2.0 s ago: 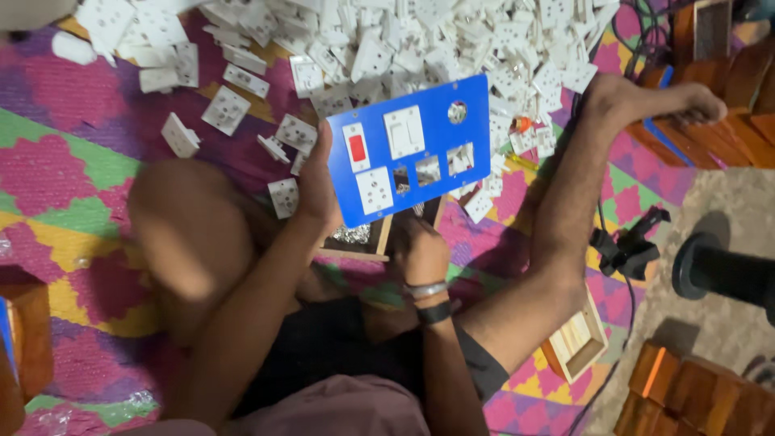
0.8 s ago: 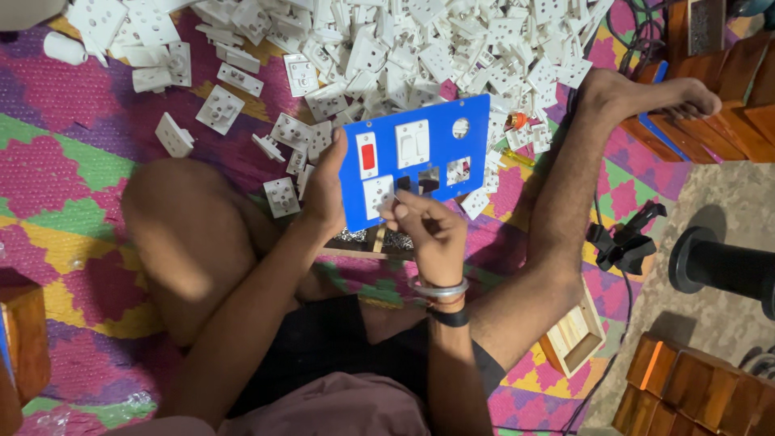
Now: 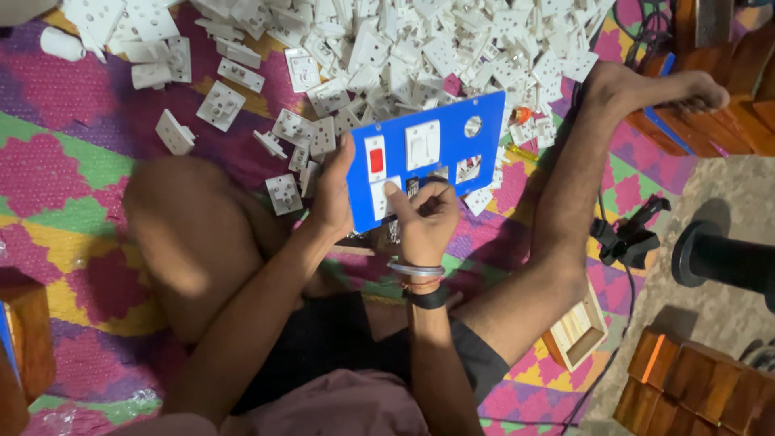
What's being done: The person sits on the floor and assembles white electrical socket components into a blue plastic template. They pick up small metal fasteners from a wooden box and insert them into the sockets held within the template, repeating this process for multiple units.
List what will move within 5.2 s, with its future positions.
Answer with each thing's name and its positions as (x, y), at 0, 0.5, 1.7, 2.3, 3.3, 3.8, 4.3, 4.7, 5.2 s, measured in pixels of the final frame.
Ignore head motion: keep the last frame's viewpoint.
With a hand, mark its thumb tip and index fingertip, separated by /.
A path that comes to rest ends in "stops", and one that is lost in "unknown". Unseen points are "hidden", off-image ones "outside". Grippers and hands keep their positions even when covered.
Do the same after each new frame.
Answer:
blue plastic switchboard plate: (424, 160) (460, 165) (390, 71) (406, 93) (406, 117) (409, 119) (407, 126) (411, 130) (413, 125)
left hand: (341, 137)/(384, 134) (412, 234)/(389, 161) (338, 127)/(339, 105) (356, 143)/(360, 123) (356, 169)/(357, 148) (358, 167)/(363, 152) stops
right hand: (402, 186)/(419, 201) (491, 196)/(487, 184) (343, 239)/(336, 226) (406, 155)/(406, 149) (384, 169)/(390, 164) (379, 174)/(394, 170) (710, 99)/(677, 95) (767, 109)/(731, 95) (706, 127)/(690, 114)

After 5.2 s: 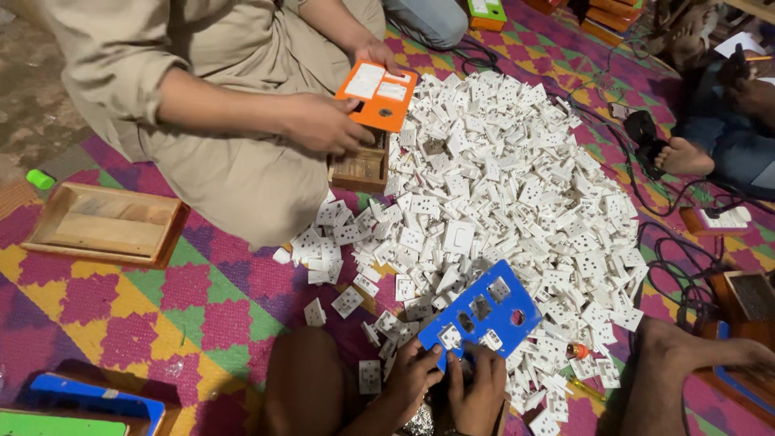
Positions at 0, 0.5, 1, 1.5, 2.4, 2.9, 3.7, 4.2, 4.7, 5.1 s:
blue plastic switchboard plate: (481, 317) (457, 299) (462, 311) (481, 312) (496, 343) (503, 348) (507, 345) (510, 348) (528, 344) (512, 361)
left hand: (439, 347)/(444, 336) (419, 324)/(420, 313) (427, 333)/(430, 321) (442, 340)/(448, 326) (455, 364)/(461, 352) (461, 373)/(466, 359) (459, 375)/(466, 360) (464, 376)/(470, 364) (468, 377)/(481, 358) (424, 334)/(432, 314)
right hand: (755, 343)/(740, 334) outside/(770, 354) (721, 342)/(762, 373) (444, 422)/(446, 413) (493, 364)/(498, 358) (483, 357)/(501, 358) (478, 357)/(485, 354) (492, 349)/(499, 354) (523, 362)/(526, 358) (520, 389)/(523, 374)

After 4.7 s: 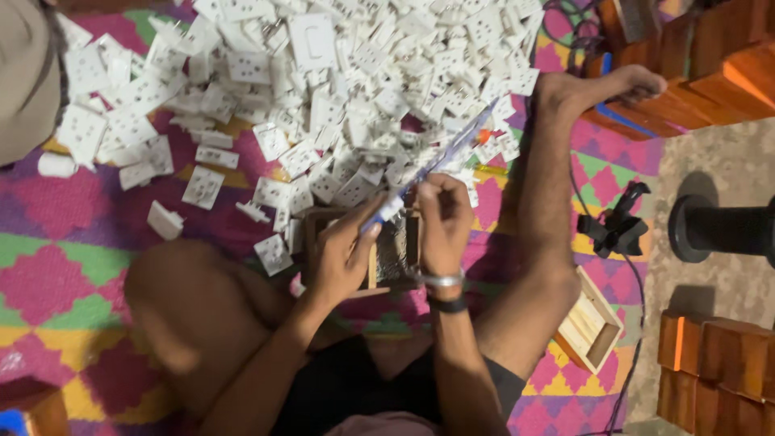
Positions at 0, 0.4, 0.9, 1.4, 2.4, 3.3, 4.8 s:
blue plastic switchboard plate: (430, 167) (416, 194) (352, 189) (321, 159) (256, 117) (346, 156) (345, 145)
left hand: (372, 230)/(382, 204) (305, 203)/(308, 172) (245, 195)/(285, 178) (205, 183)/(253, 152) (141, 147)/(187, 114) (240, 155)/(284, 138) (245, 142)/(292, 129)
right hand: (429, 190)/(432, 184) (430, 223)/(431, 204) (671, 71)/(675, 68) (682, 83)/(678, 84) (413, 85)/(424, 88) (360, 204)/(369, 206) (366, 205)/(363, 198)

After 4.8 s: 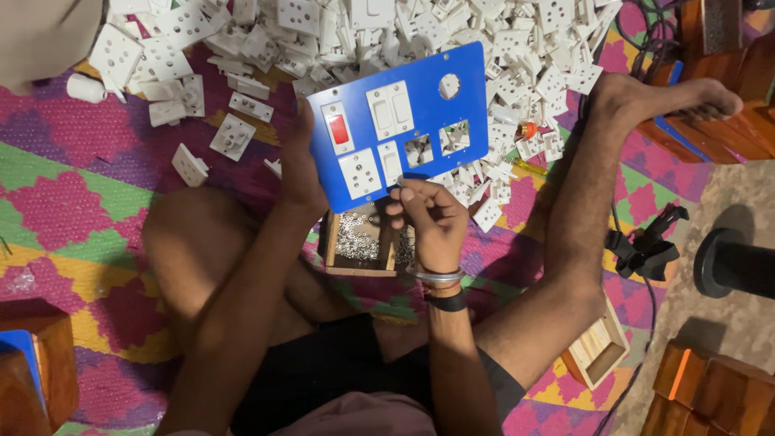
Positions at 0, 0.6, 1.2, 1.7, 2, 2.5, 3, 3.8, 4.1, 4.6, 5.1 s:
blue plastic switchboard plate: (400, 127) (401, 127) (394, 153) (401, 146) (392, 152) (395, 157) (393, 159) (401, 154) (397, 152) (418, 154) (456, 166)
narrow white switch: (390, 163) (391, 167) (384, 185) (391, 175) (382, 179) (385, 182) (385, 185) (394, 182) (390, 180) (406, 177) (408, 163)
left hand: (300, 104)/(347, 99) (293, 112)/(343, 103) (291, 126)/(331, 112) (305, 125)/(341, 118) (302, 126)/(344, 121) (311, 125)/(353, 122) (309, 125)/(348, 127) (316, 127)/(360, 125) (312, 124)/(357, 121) (320, 130)/(353, 118) (420, 277)/(442, 219)
right hand: (408, 193)/(405, 185) (400, 186)/(430, 182) (728, 133)/(727, 143) (752, 117)/(747, 81) (752, 130)/(742, 127) (744, 132)/(738, 140) (428, 200)/(425, 194) (396, 171)/(400, 174) (394, 165)/(402, 172) (739, 133)/(732, 130) (753, 142)/(742, 148)

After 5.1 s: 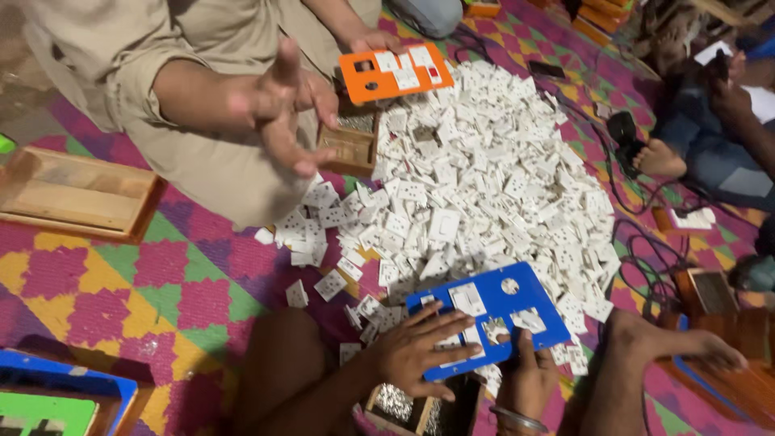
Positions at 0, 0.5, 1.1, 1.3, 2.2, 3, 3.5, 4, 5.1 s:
blue plastic switchboard plate: (487, 321) (478, 307) (449, 278) (448, 281) (453, 272) (462, 278) (458, 289) (453, 289) (445, 291)
narrow white switch: (447, 311) (450, 299) (426, 274) (425, 276) (429, 274) (443, 284) (437, 289) (436, 285) (427, 286)
left hand: (454, 397)/(478, 347) (412, 296)/(442, 295) (390, 273)/(416, 266) (392, 273)/(418, 270) (394, 274)/(418, 274) (408, 281)/(431, 279) (396, 278)/(421, 280) (403, 281)/(422, 282) (394, 280)/(416, 288)
right hand: (736, 355)/(736, 365) (735, 371)/(736, 371) (707, 347)/(709, 347) (694, 340)/(696, 340) (473, 326)/(472, 322) (455, 300)/(458, 296) (448, 300)/(460, 291) (445, 300)/(451, 301) (433, 305)/(450, 299)

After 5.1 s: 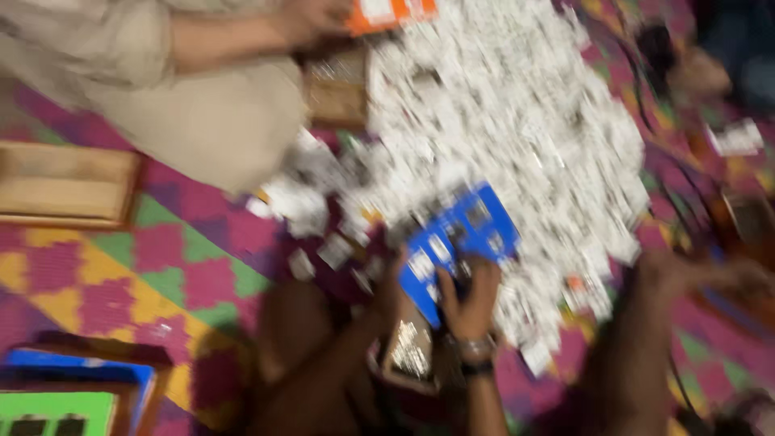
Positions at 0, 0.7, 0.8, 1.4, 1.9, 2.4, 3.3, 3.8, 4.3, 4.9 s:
blue plastic switchboard plate: (458, 252) (464, 252) (463, 255) (465, 252) (464, 253) (461, 255) (450, 238) (465, 260) (462, 278) (467, 281)
narrow white switch: (438, 248) (445, 254) (443, 256) (447, 253) (447, 254) (446, 257) (431, 242) (455, 261) hidden hidden
left hand: (403, 246)/(427, 251) (405, 254)/(432, 252) (407, 254)/(433, 251) (409, 251)/(436, 251) (411, 253)/(435, 253) (410, 254)/(432, 251) (394, 242)/(420, 240) (422, 254)/(441, 254) (420, 266)/(440, 271) (422, 261)/(440, 259)
right hand: (441, 268)/(460, 260) (445, 274)/(467, 262) (444, 275)/(465, 263) (450, 275)/(466, 263) (454, 278)/(465, 266) (457, 278)/(466, 269) (416, 357)/(413, 351) (463, 257)/(464, 255) (457, 267)/(453, 267) (461, 268)/(460, 263)

